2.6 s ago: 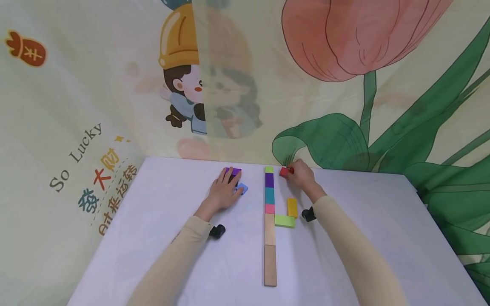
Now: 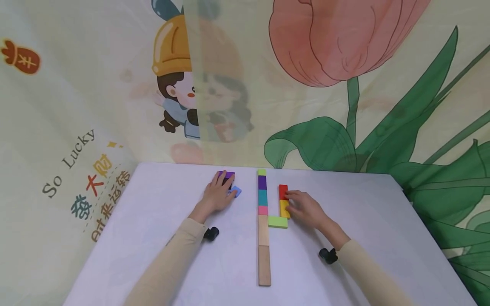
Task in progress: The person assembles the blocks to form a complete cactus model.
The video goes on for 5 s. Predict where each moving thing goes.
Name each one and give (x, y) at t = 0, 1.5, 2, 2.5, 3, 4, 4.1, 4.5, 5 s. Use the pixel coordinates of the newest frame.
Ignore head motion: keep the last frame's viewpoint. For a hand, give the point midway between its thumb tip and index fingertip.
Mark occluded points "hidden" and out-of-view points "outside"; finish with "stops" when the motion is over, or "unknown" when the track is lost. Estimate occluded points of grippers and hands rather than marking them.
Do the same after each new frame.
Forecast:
dark brown rectangular block: hidden (225, 188) (246, 207) (249, 208) stops
left hand: (234, 183) (224, 192) (243, 208) (245, 210) (246, 209) (237, 194) (237, 195) (237, 194) (224, 176)

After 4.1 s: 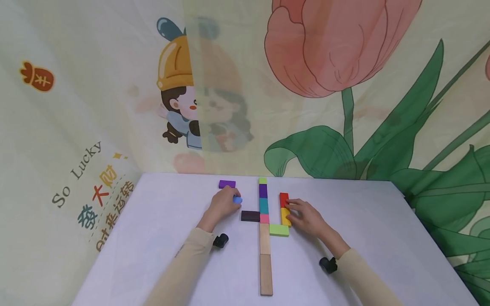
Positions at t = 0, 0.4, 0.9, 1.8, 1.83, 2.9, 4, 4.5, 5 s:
purple rectangular block: (227, 184) (227, 184) (229, 185) (242, 188) (243, 189) (246, 198) (245, 203) stops
left hand: (238, 202) (238, 202) (225, 184) (243, 190) (244, 191) (246, 200) (245, 210) stops

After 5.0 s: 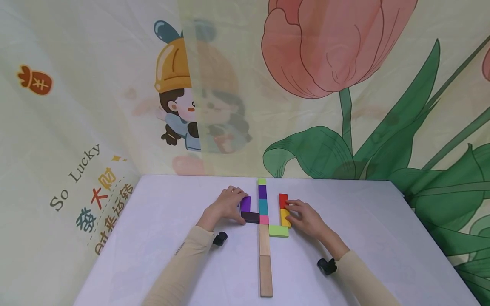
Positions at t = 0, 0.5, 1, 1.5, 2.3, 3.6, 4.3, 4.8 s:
small light blue block: hidden (235, 201) (236, 201) (239, 192) (245, 190) stops
left hand: (246, 209) (234, 200) (234, 199) (237, 191) (242, 188) (245, 191) (245, 190) (266, 218)

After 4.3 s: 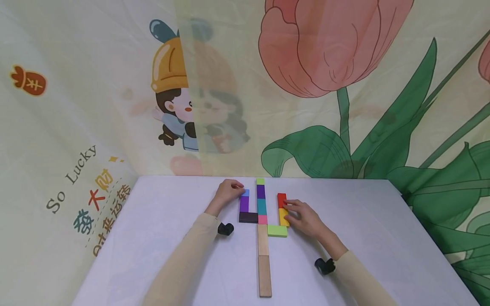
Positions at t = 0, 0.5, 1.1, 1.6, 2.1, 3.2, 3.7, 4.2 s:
left hand: (243, 190) (264, 218) (266, 223) (265, 221) (263, 213) (261, 198) (261, 199) (261, 195)

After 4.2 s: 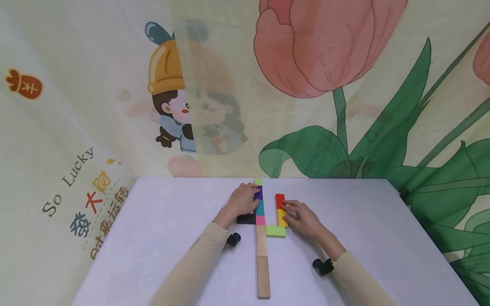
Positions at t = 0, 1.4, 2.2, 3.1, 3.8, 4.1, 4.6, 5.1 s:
left hand: (259, 196) (260, 189) (274, 225) (273, 234) (259, 230) (257, 237) (258, 236) (255, 260)

